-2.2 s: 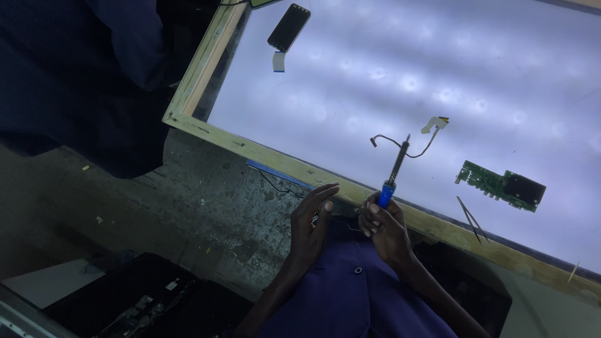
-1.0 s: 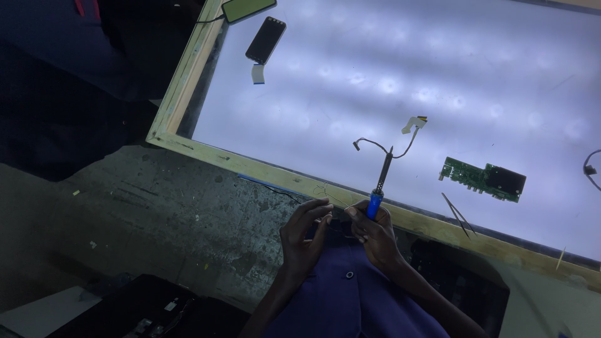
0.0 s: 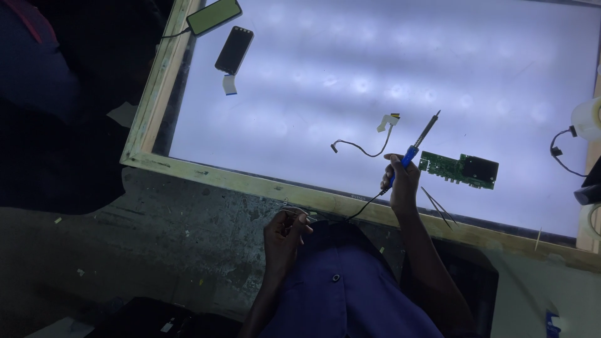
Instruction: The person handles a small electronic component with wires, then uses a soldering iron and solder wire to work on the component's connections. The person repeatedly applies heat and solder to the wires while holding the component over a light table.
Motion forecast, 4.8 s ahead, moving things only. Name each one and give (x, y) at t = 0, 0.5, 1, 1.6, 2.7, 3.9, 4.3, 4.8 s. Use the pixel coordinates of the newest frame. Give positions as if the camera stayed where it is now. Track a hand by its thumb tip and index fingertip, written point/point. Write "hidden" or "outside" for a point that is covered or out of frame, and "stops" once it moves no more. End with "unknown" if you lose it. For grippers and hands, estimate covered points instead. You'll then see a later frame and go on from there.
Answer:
blue-handled soldering iron: (413, 149) (403, 122) (374, 136) (354, 147) (355, 131) (298, 129) (299, 136) (303, 143)
display cable with yellow connector: (383, 147) (381, 145) (343, 153) (322, 171) (332, 144) (282, 146) (286, 148) (292, 154)
thin solder wire: (295, 210) (291, 210) (281, 208) (278, 211) (293, 189) (247, 153) (238, 146) (241, 151)
left hand: (302, 214)/(305, 217) (300, 215)/(303, 220) (299, 213)/(304, 218) (294, 215)/(298, 216) (307, 191)/(311, 194) (258, 152)/(263, 153) (247, 147)/(252, 148) (251, 152)/(256, 152)
right hand: (391, 157)/(383, 159) (383, 139)/(386, 138) (344, 162)/(349, 159) (324, 181)/(330, 176) (330, 152)/(336, 152) (283, 154)/(295, 148) (291, 159)/(296, 153) (298, 164)/(303, 157)

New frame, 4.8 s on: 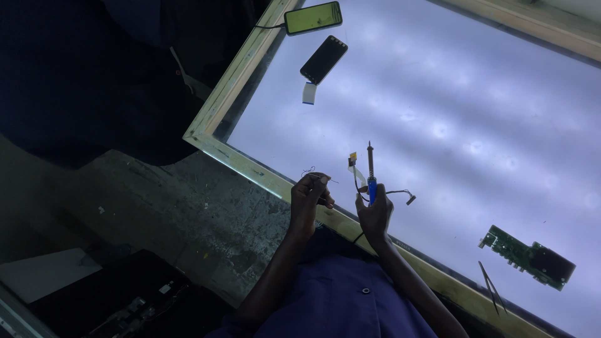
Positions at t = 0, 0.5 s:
blue-handled soldering iron: (372, 177) (446, 208)
display cable with yellow connector: (357, 185) (383, 205)
thin solder wire: (315, 175) (329, 189)
left hand: (325, 179)/(329, 180) (347, 204)/(351, 207)
right hand: (359, 196)/(368, 192) (398, 225)/(419, 231)

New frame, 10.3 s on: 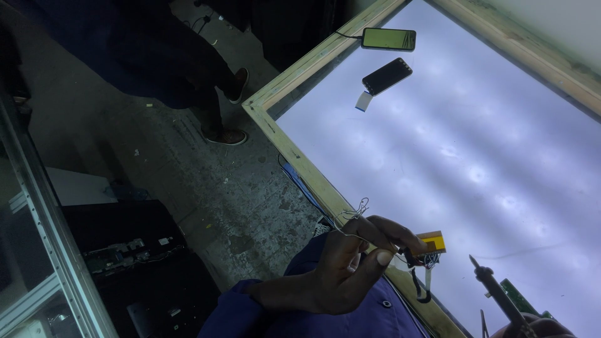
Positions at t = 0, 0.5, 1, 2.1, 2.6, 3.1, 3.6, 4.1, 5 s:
blue-handled soldering iron: hidden hidden (526, 305) (408, 200) (401, 207) (405, 196) (393, 189) (389, 173) (379, 162)
display cable with yellow connector: (427, 270) (419, 205) (386, 194) (389, 191) (377, 187) (361, 183) (357, 190) (353, 178) (347, 160)
thin solder wire: (358, 216) (356, 179) (343, 187) (347, 186) (335, 188) (318, 191) (313, 191) (314, 185) (290, 182)
left hand: (382, 250)/(386, 253) (377, 192)/(384, 192) (356, 192)/(359, 190) (359, 193)/(362, 196) (342, 188)/(344, 190) (327, 189)/(330, 189) (321, 190)/(326, 181) (322, 186)/(324, 186) (293, 179)/(295, 183)

